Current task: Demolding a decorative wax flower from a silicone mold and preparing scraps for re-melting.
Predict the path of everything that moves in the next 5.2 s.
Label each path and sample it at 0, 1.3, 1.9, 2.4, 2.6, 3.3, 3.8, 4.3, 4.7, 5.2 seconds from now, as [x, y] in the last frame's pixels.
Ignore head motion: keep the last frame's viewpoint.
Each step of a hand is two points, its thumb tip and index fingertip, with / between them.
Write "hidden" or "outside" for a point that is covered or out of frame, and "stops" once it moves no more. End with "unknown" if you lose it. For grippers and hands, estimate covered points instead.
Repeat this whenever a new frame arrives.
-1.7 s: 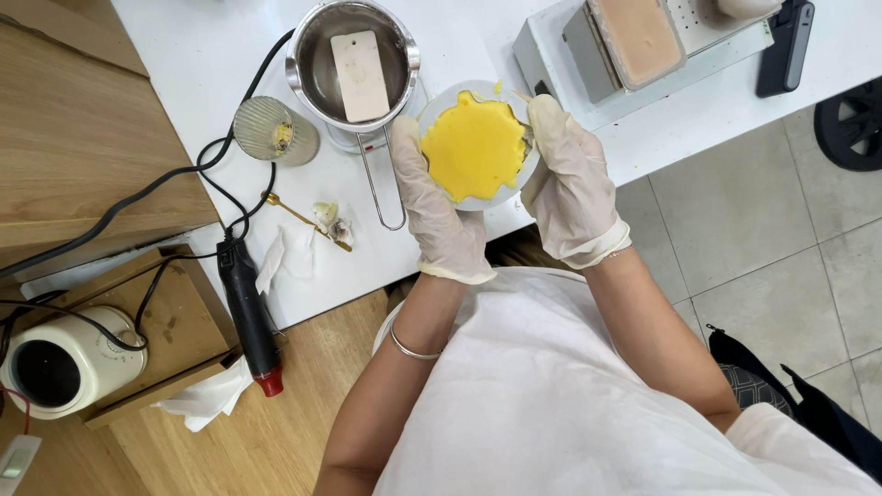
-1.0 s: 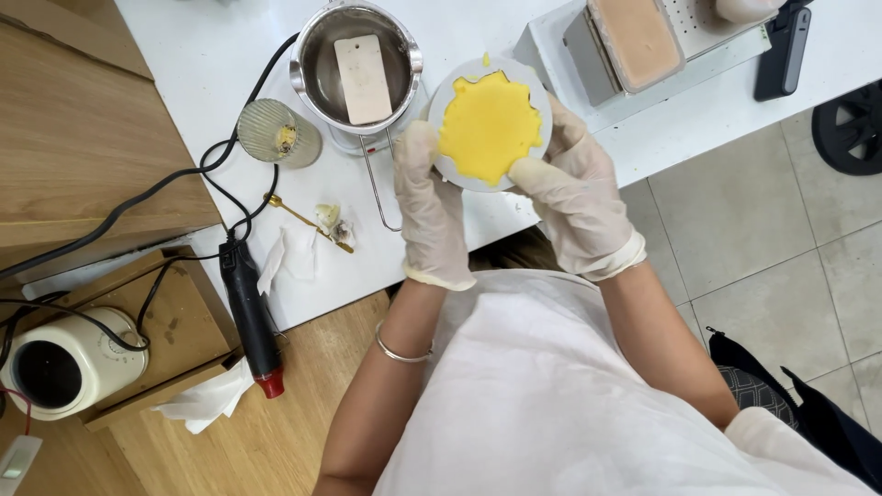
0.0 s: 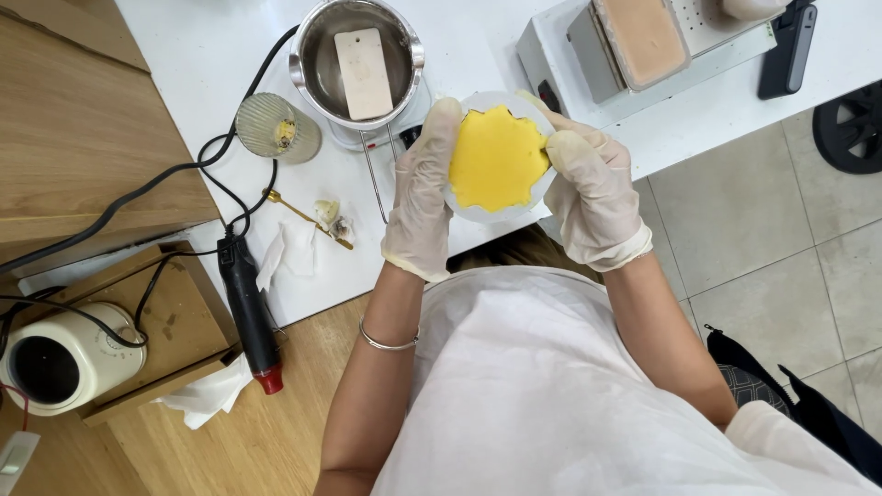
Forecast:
round white silicone mold: [499, 157] [496, 144] [508, 144] [494, 156] [499, 153] [501, 149] [489, 145] [504, 143] [491, 161] [475, 139]
yellow wax flower: [498, 158] [497, 146] [508, 146] [497, 157] [502, 155] [503, 150] [492, 145] [507, 143] [492, 162] [473, 141]
left hand: [440, 125]/[470, 105] [439, 138]/[462, 109] [451, 133]/[471, 112] [495, 146]/[475, 116] [494, 140]/[476, 110] [489, 139]/[468, 109] [477, 143]/[447, 120] [482, 139]/[460, 118] [511, 151]/[483, 122] [488, 127]/[451, 102]
right hand: [558, 140]/[523, 109] [564, 125]/[505, 112] [580, 109]/[522, 106] [563, 127]/[509, 119] [570, 118]/[517, 115] [592, 112]/[518, 106] [563, 115]/[503, 107] [582, 108]/[528, 102] [548, 122]/[517, 126] [536, 133]/[510, 126]

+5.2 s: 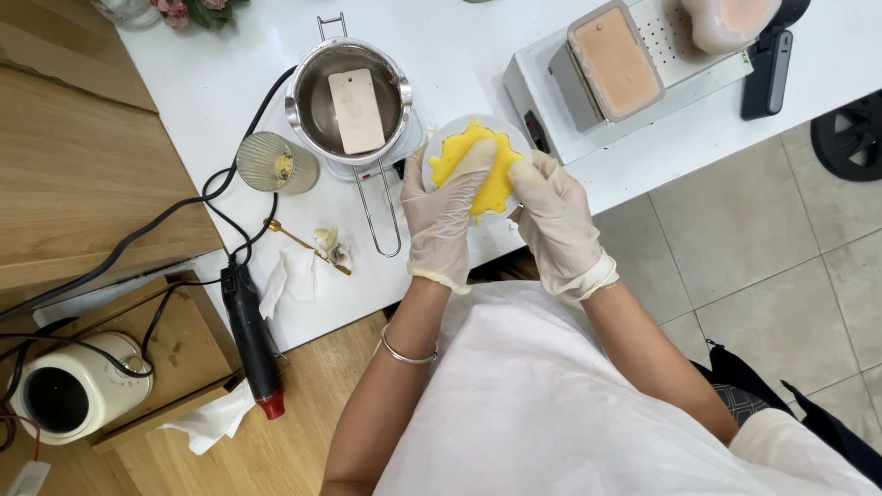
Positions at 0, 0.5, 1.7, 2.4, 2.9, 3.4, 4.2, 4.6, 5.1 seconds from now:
round white silicone mold: [477, 168] [479, 166] [466, 152] [469, 148] [470, 151] [474, 179] [477, 203] stops
yellow wax flower: [475, 169] [480, 169] [466, 154] [469, 147] [472, 151] [474, 182] [474, 205] stops
left hand: [488, 156]/[455, 135] [483, 150]/[452, 133] [456, 134]/[434, 121] [457, 127]/[435, 116] [457, 133]/[437, 119] [460, 153]/[444, 125] [448, 135]/[480, 153] [423, 132]/[480, 153] [422, 128]/[476, 154]
right hand: [533, 162]/[510, 157] [540, 166]/[516, 153] [503, 174]/[482, 149] [514, 165]/[497, 120] [507, 168]/[505, 125] [509, 200]/[494, 140] [518, 214]/[493, 163] [526, 217]/[499, 163] [533, 216]/[499, 161]

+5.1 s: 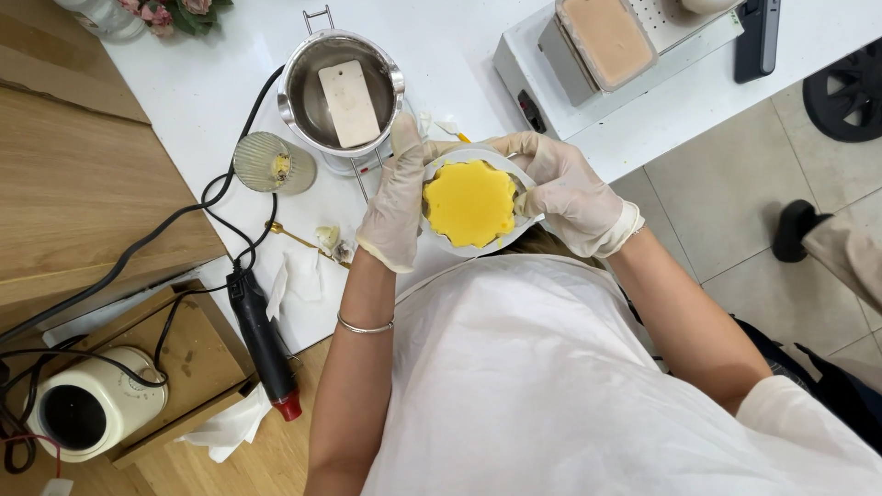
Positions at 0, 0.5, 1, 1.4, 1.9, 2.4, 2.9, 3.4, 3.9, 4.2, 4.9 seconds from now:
round white silicone mold: [474, 201] [469, 205] [473, 210] [474, 218] [480, 215] [482, 212] [480, 221] [479, 233] [482, 238] [479, 238] [477, 219]
yellow wax flower: [470, 203] [464, 211] [467, 223] [468, 231] [476, 230] [479, 225] [476, 232] [475, 244] [475, 250] [468, 253] [469, 230]
left hand: [408, 128]/[469, 151] [403, 134]/[462, 159] [405, 144]/[468, 168] [406, 145]/[465, 186] [437, 140]/[471, 176] [454, 140]/[477, 175] [457, 141]/[466, 190] [454, 146]/[467, 195] [436, 163]/[472, 195] [431, 171]/[467, 195] [429, 138]/[468, 171]
right hand: [527, 208]/[491, 156] [519, 203]/[481, 165] [534, 211]/[485, 176] [546, 209]/[488, 180] [538, 215]/[497, 177] [525, 211]/[495, 165] [525, 215]/[497, 188] [531, 219]/[505, 206] [538, 209]/[500, 195] [531, 216]/[501, 202] [523, 199]/[505, 191]

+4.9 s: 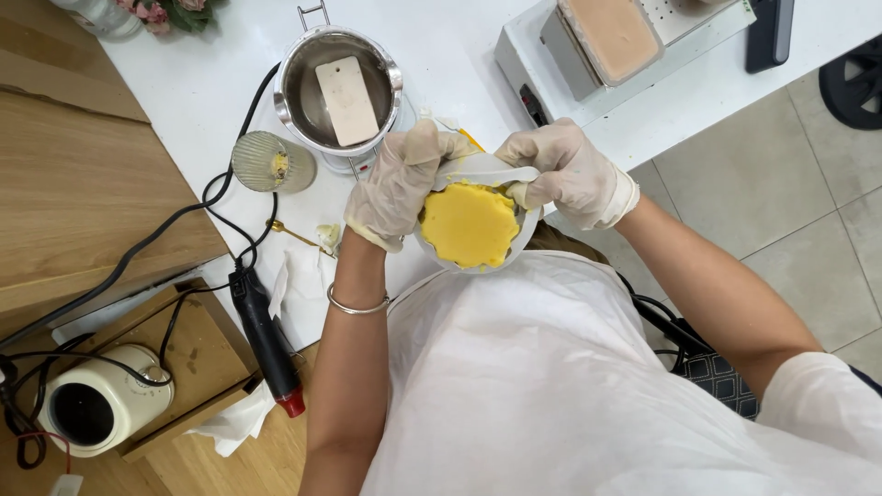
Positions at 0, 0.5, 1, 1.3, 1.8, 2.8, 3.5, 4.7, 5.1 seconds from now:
round white silicone mold: [478, 214] [481, 214] [488, 198] [521, 164] [490, 174] [478, 192] [466, 197] [489, 186] [503, 176]
yellow wax flower: [470, 225] [477, 224] [483, 201] [516, 164] [484, 184] [472, 211] [462, 215] [491, 197] [501, 187]
left hand: [431, 130]/[470, 165] [449, 134]/[458, 179] [453, 131]/[483, 162] [456, 155]/[476, 118] [440, 139]/[461, 117] [419, 169]/[471, 138] [383, 179]/[466, 148] [395, 156]/[476, 141] [439, 170]/[458, 147]
right hand: [525, 194]/[507, 185] [525, 187]/[518, 143] [521, 165]/[528, 167] [554, 130]/[555, 137] [527, 149]/[520, 123] [505, 187]/[490, 155] [500, 187]/[483, 168] [522, 174]/[524, 161] [539, 155]/[549, 143]

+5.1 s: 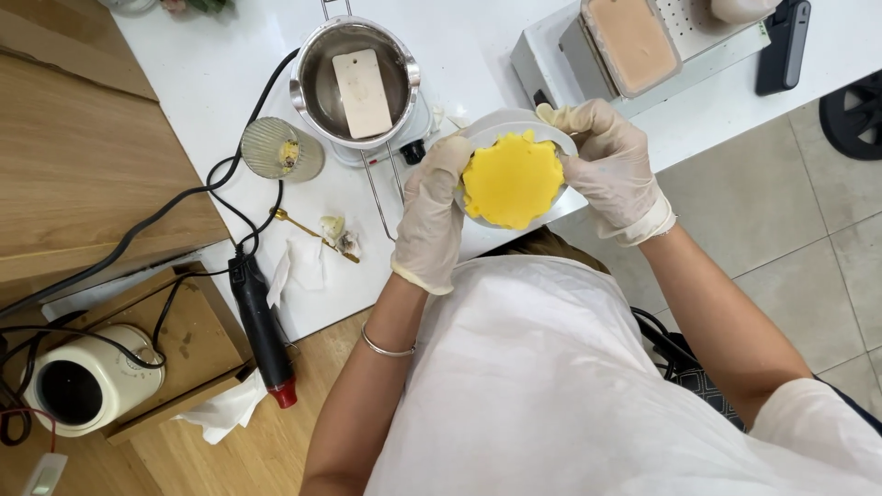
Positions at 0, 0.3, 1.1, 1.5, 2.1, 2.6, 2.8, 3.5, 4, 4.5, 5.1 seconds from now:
round white silicone mold: [514, 169] [510, 182] [517, 201] [517, 199] [520, 199] [512, 200] [507, 200] [508, 219] [542, 220] [540, 210] [473, 165]
yellow wax flower: [511, 180] [507, 193] [510, 220] [512, 216] [509, 209] [502, 205] [495, 199] [478, 202] [453, 189] stops
left hand: [450, 160]/[469, 138] [450, 158]/[477, 141] [456, 169]/[493, 161] [453, 168]/[501, 159] [465, 158]/[496, 172] [463, 156]/[494, 158] [470, 154]/[510, 161] [476, 193]/[511, 183] [510, 190]/[544, 191] [519, 195]/[519, 179] [430, 160]/[439, 131]
right hand: [550, 151]/[561, 139] [546, 173]/[520, 130] [553, 181]/[543, 165] [555, 181]/[548, 160] [546, 174]/[548, 164] [539, 177]/[539, 173] [535, 177]/[536, 171] [511, 181]/[523, 181] [545, 190]/[555, 190] [560, 186]/[558, 172] [555, 151]/[547, 148]

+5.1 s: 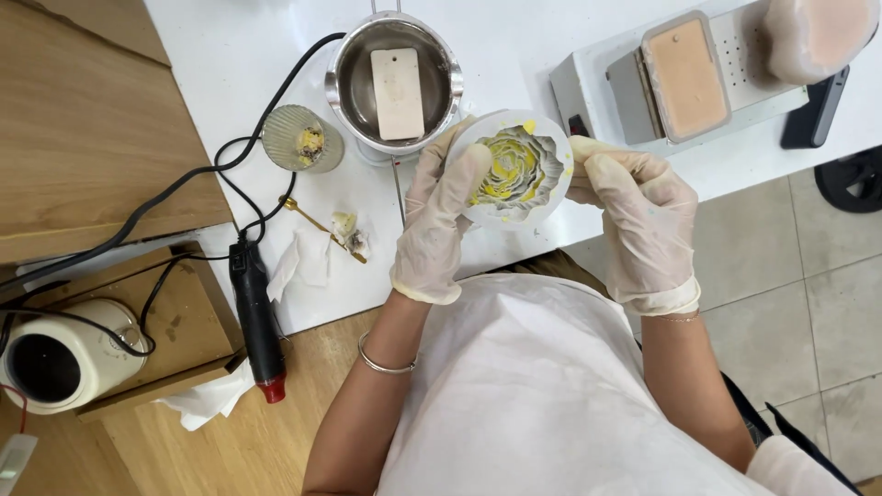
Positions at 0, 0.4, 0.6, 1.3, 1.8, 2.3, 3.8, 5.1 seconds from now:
round white silicone mold: [510, 168] [317, 216] [336, 261] [391, 256] [385, 250] [404, 252] [504, 274] [359, 310]
yellow wax flower: [468, 182] [468, 182] [468, 182] [464, 181] [508, 153] [618, 97] [540, 158] [495, 127]
left hand: [469, 161]/[472, 125] [296, 224]/[279, 192] [318, 270]/[296, 236] [382, 262]/[365, 235] [379, 262]/[364, 235] [395, 265]/[389, 235] [493, 276]/[478, 244] [332, 306]/[324, 278]
right hand: [601, 162]/[588, 155] [525, 221]/[526, 210] [505, 240]/[511, 220] [458, 215]/[471, 137] [485, 180]/[523, 106] [564, 165]/[680, 19] [517, 172]/[567, 133] [374, 84]/[391, 86]

